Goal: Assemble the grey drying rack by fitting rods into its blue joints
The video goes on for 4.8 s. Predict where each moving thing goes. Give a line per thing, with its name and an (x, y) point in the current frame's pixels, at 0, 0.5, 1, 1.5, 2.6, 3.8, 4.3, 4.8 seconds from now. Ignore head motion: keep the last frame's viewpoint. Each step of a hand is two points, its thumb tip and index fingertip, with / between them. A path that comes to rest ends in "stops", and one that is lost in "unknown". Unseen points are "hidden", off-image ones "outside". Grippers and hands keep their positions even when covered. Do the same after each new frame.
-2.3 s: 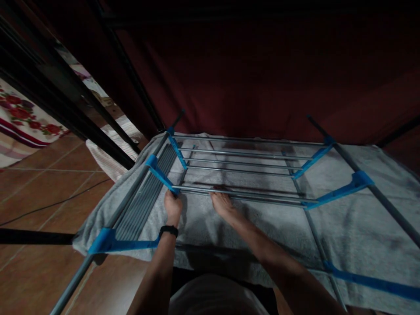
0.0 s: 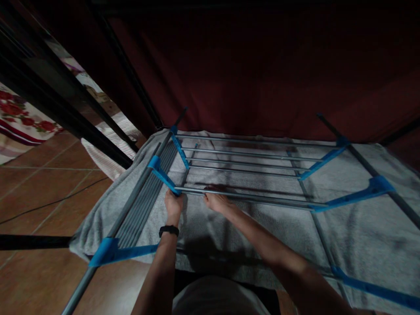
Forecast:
grey drying rack with blue joints: (239, 197) (239, 195) (241, 196) (240, 196) hidden (238, 189) (241, 178) (236, 182)

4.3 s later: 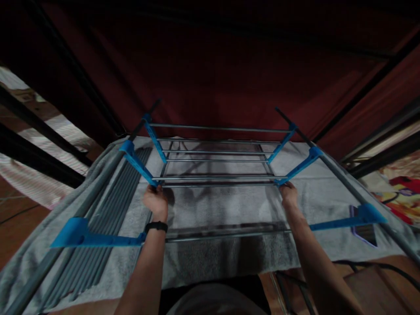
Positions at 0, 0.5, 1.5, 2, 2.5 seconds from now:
right hand: (281, 188)/(278, 183) (275, 192)/(272, 187) (275, 194)/(273, 189) (272, 192)/(270, 188) (272, 193)/(271, 188)

